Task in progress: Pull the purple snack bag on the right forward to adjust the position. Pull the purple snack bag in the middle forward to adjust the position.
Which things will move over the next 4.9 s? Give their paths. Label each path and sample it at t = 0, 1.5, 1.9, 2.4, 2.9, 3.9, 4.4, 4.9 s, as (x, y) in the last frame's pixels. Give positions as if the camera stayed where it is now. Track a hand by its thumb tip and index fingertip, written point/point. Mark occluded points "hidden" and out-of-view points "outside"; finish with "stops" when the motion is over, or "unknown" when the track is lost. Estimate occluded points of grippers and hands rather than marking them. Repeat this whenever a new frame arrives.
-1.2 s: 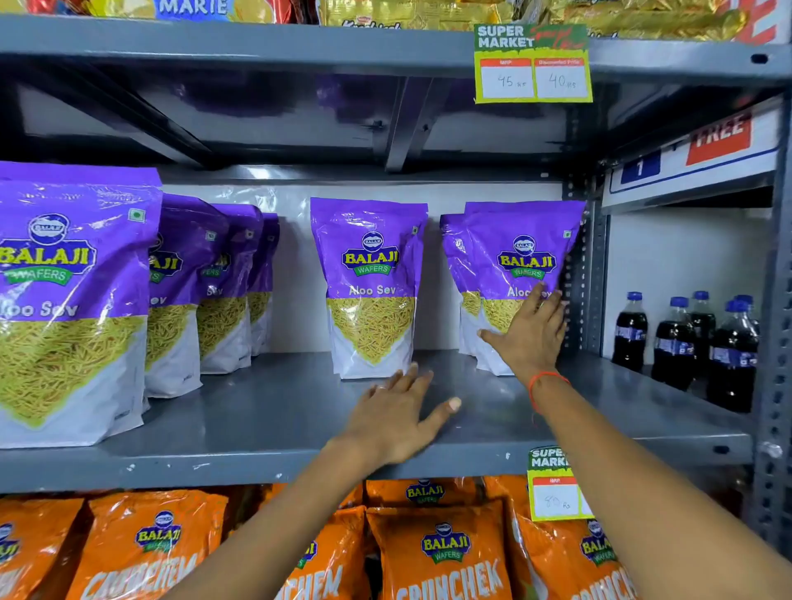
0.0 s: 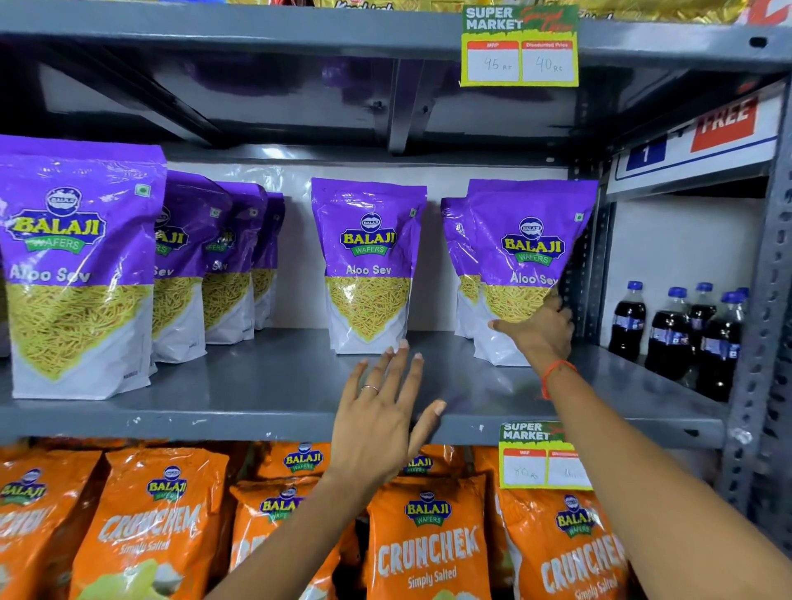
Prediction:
purple Aloo Sev snack bag: (525, 268) (608, 274) (607, 273) (607, 273) (599, 273) (585, 277) stops
left hand: (435, 401)/(411, 365) (436, 397)/(408, 361) (436, 397)/(409, 354) (437, 397)/(408, 357) (436, 397)/(407, 358) (290, 376)/(275, 351) (289, 381)/(276, 353) (285, 381)/(274, 356)
right hand: (489, 325)/(550, 306) (555, 360)/(656, 316) (554, 353)/(650, 315) (554, 355)/(650, 315) (551, 352)/(647, 315) (346, 295)/(380, 268) (329, 314)/(409, 277) (328, 315)/(409, 282)

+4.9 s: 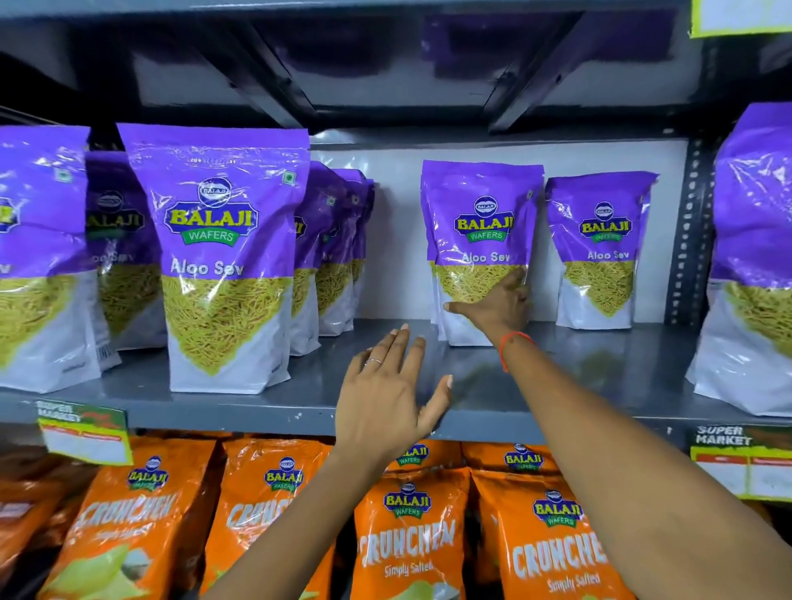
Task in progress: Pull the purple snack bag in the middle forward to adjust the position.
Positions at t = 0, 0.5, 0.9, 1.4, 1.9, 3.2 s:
purple Aloo Sev snack bag: (483, 252) (483, 252) (486, 253) (494, 255) (520, 256) (529, 259)
right hand: (444, 306)/(527, 270) (436, 304)/(525, 265) (441, 305)/(527, 266) (445, 320)/(545, 272) (458, 334)/(584, 279) (464, 333)/(598, 286)

